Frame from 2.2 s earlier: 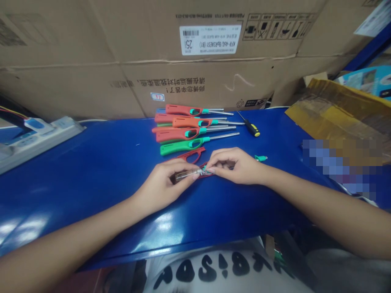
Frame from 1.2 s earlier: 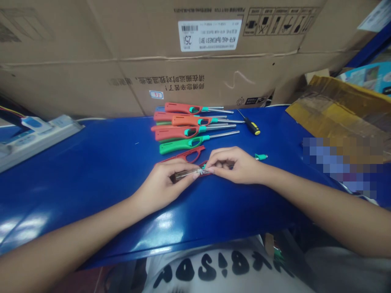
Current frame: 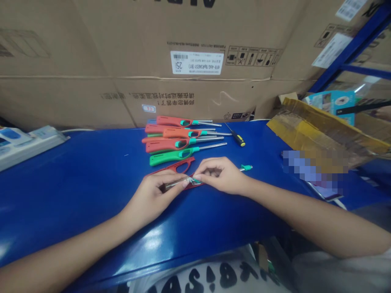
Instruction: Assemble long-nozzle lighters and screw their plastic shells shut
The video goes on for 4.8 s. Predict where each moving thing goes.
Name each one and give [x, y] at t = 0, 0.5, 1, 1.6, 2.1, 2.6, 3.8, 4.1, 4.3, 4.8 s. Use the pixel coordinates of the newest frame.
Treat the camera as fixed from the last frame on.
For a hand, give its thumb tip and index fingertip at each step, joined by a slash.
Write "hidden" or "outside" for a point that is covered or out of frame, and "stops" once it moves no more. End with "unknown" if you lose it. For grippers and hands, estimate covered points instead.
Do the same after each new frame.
left hand: [189, 184]/[193, 180] [189, 184]/[194, 180] [190, 185]/[193, 182] [191, 186]/[195, 182] [189, 186]/[193, 180] [188, 191]/[192, 181] [180, 188]/[186, 185] [180, 190]/[187, 186] [180, 189]/[184, 186] [179, 189]/[184, 185]
right hand: [194, 179]/[195, 180] [195, 178]/[195, 181] [194, 182]/[195, 180] [195, 181]/[196, 184] [195, 180]/[195, 182] [196, 179]/[195, 180] [202, 185]/[189, 181] [203, 197]/[190, 186] [201, 198]/[188, 186] [206, 179]/[205, 180]

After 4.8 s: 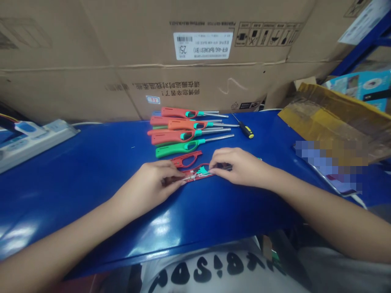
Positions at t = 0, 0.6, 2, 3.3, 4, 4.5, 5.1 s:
red long-nozzle lighter body: [193, 175] [193, 176] [194, 174] [194, 175] [195, 168] [195, 175] [195, 167]
red plastic shell half: [185, 160] [185, 160] [179, 157] [193, 172] [195, 165] [195, 173] [195, 165]
teal nozzle collar: [253, 161] [253, 161] [253, 161] [253, 161] [253, 161] [253, 161] [234, 163]
left hand: [185, 181]/[189, 177] [185, 182]/[190, 178] [166, 163]/[170, 161] [185, 182]/[188, 174] [184, 173]/[183, 171] [189, 184]/[192, 170] [185, 176]/[178, 175]
right hand: [211, 171]/[211, 172] [214, 176]/[213, 177] [216, 154]/[207, 144] [208, 178]/[206, 167] [207, 168]/[207, 165] [206, 181]/[197, 171] [215, 172]/[208, 149]

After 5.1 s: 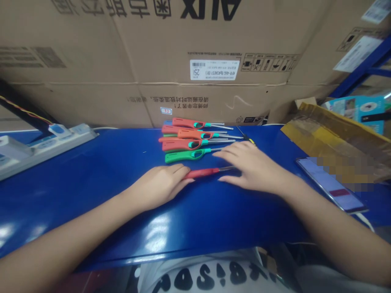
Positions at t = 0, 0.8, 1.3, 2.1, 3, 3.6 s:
red long-nozzle lighter body: [202, 173] [197, 176] [204, 176] [198, 180] [211, 176] [210, 176]
red plastic shell half: [202, 172] [197, 175] [204, 176] [198, 179] [211, 175] [210, 175]
teal nozzle collar: [245, 170] [219, 172] [226, 172] hidden hidden hidden
black and yellow screwdriver: [246, 138] [246, 138] [246, 138] [168, 151] [218, 144] [218, 152]
tiny silver screw: [144, 151] [144, 151] hidden hidden hidden [194, 179]
left hand: [192, 181]/[185, 180] [195, 181]/[184, 192] [195, 183]/[199, 169] [192, 188]/[197, 174] [199, 187]/[197, 166] [199, 183]/[196, 180]
right hand: [220, 180]/[214, 158] [220, 177]/[216, 175] [225, 170]/[229, 162] [168, 151]/[159, 151] [233, 124]/[225, 134] [222, 137]/[224, 143]

